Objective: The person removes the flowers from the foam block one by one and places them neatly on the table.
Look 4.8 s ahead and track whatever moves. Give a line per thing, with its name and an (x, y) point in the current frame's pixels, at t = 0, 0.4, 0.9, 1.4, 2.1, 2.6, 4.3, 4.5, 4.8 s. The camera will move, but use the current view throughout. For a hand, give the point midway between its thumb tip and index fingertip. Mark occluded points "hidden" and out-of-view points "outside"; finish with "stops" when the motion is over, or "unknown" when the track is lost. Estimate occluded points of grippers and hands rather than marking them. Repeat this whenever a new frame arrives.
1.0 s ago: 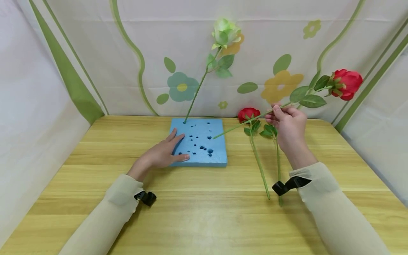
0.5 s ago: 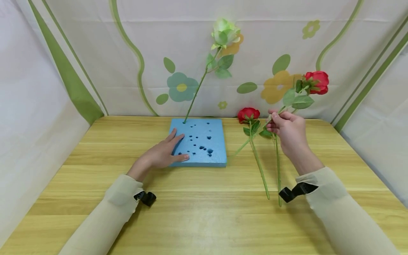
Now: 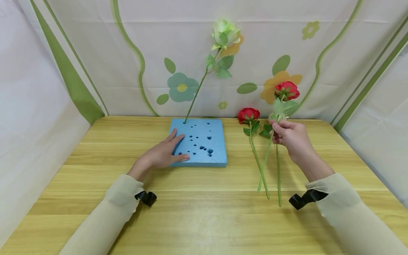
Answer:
red rose with long stem: (278, 120) (273, 126) (271, 133) (270, 138) (266, 141) stops
right hand: (272, 127) (271, 131) (272, 136) (270, 141) (266, 146) (267, 146) (258, 129) (253, 128) (246, 125)

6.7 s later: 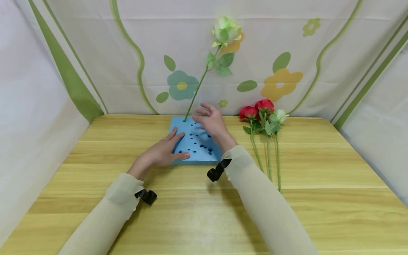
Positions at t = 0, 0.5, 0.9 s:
right hand: (196, 108) (199, 94) (197, 90)

